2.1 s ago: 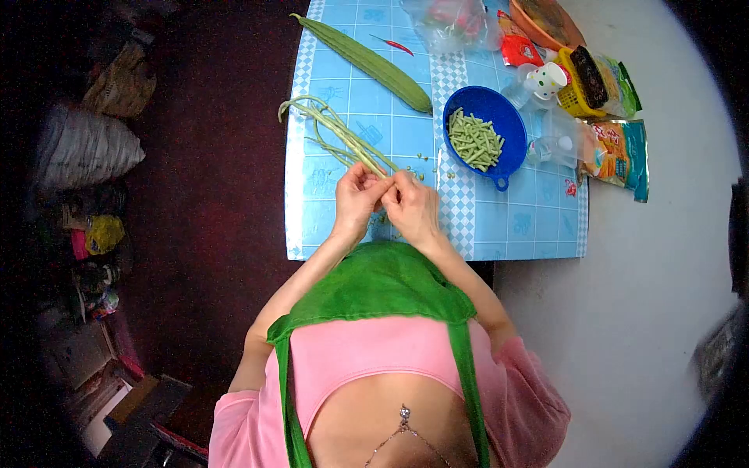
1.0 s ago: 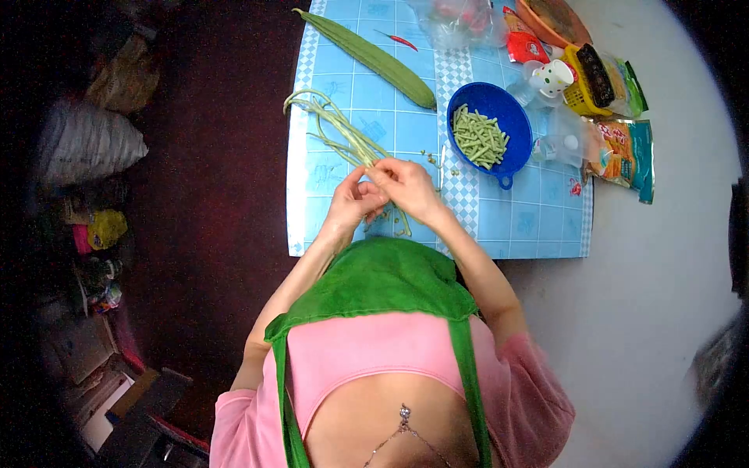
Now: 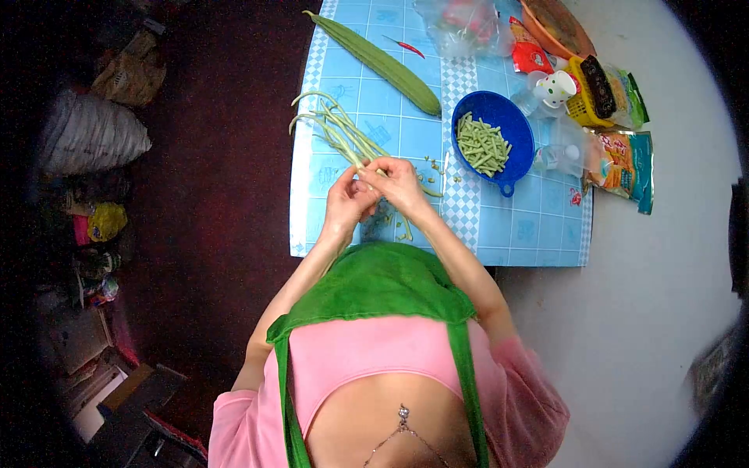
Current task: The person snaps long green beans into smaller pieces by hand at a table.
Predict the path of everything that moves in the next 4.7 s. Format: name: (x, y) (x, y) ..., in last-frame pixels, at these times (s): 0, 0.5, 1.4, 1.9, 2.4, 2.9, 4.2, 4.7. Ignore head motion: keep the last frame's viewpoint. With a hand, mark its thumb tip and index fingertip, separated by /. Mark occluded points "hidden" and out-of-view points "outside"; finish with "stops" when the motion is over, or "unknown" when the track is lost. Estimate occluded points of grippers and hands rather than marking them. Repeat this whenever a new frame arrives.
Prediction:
long green bean: (332, 132) (321, 147) (331, 138) (361, 132) (351, 127) (351, 142) (356, 158) (368, 146)
left hand: (381, 190)/(369, 163) (353, 162)/(359, 158) (365, 164)/(369, 157) (373, 172)/(375, 165) (371, 174)/(366, 147) (367, 162)/(370, 163) (352, 152)/(363, 153) (382, 171)/(378, 147)
right hand: (362, 170)/(363, 178) (386, 168)/(380, 173) (386, 171)/(380, 172) (371, 173)/(373, 177) (399, 154)/(384, 152) (366, 179)/(370, 180) (370, 174)/(372, 173) (376, 165)/(369, 168)

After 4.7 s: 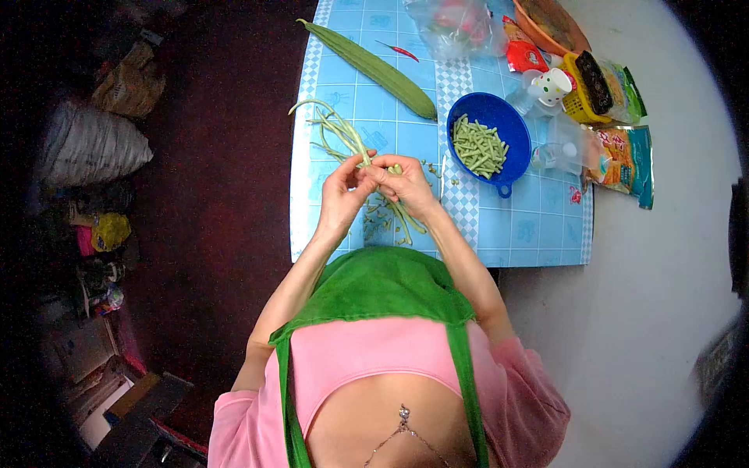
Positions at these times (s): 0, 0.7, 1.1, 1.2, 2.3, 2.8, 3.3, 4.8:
long green bean: (363, 153) (356, 158) (364, 157) (365, 160) (367, 169) hidden hidden hidden
handful of snapped bean pieces: (396, 171) (400, 179) (393, 165) (391, 167) (388, 177) (485, 149) (483, 149) hidden
left hand: (378, 177)/(374, 153) (370, 172)/(366, 148) (377, 180)/(371, 154) (370, 175)/(367, 156) (359, 166)/(361, 171) (383, 194)/(383, 196) (371, 213)/(374, 207) (393, 187)/(385, 194)
right hand: (371, 171)/(365, 174) (390, 155)/(391, 164) (368, 163)/(364, 166) (368, 167)/(367, 168) (373, 174)/(378, 170) (465, 140)/(470, 138) (435, 195)/(432, 188) (399, 198)/(400, 196)

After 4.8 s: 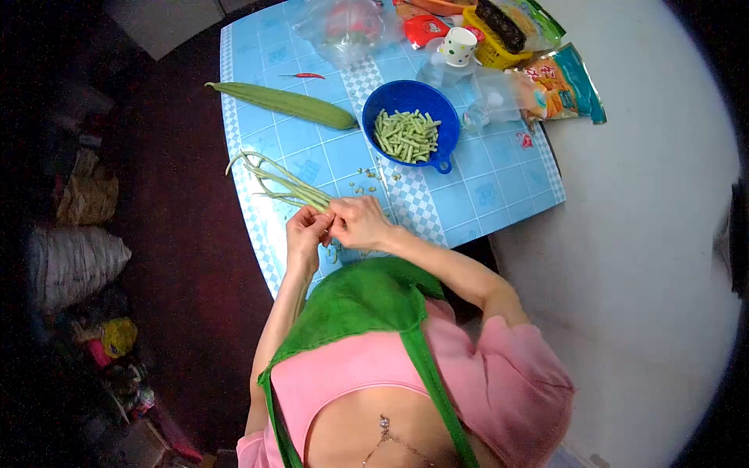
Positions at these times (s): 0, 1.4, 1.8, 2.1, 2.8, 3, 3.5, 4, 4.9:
long green bean: (300, 190) (277, 188) (274, 171) (270, 184) (277, 173) (272, 177) (276, 183) (281, 172) (286, 180)
left hand: (328, 210)/(323, 218) (304, 204)/(307, 201) (316, 216)/(307, 195) (291, 204)/(299, 206) (302, 213)/(300, 200) (297, 206)/(298, 206) (291, 196)/(299, 194) (319, 210)/(303, 188) (309, 210)/(296, 189)
right hand: (337, 217)/(337, 214) (297, 269)/(295, 267) (303, 208)/(307, 209) (304, 222)/(306, 220) (302, 209)/(305, 214) (302, 218)/(308, 219) (296, 234)/(302, 231) (303, 196)/(301, 205) (301, 195)/(300, 206)

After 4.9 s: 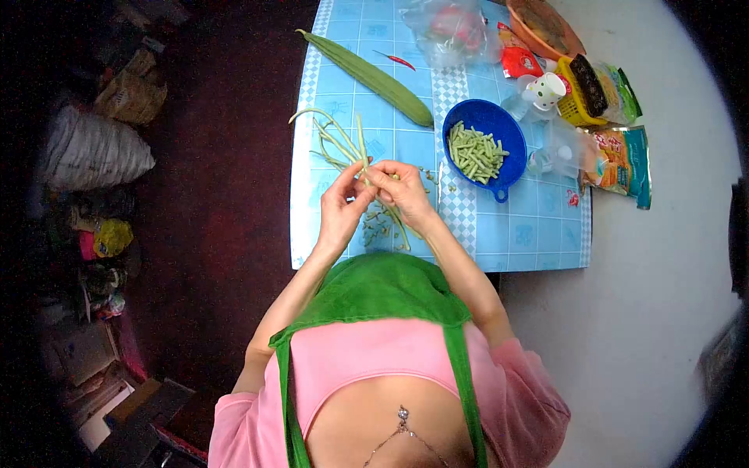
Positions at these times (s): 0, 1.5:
long green bean: (363, 150) (356, 173)
left hand: (374, 187)/(368, 162) (347, 169)/(353, 169)
right hand: (373, 170)/(366, 180) (361, 181)/(363, 179)

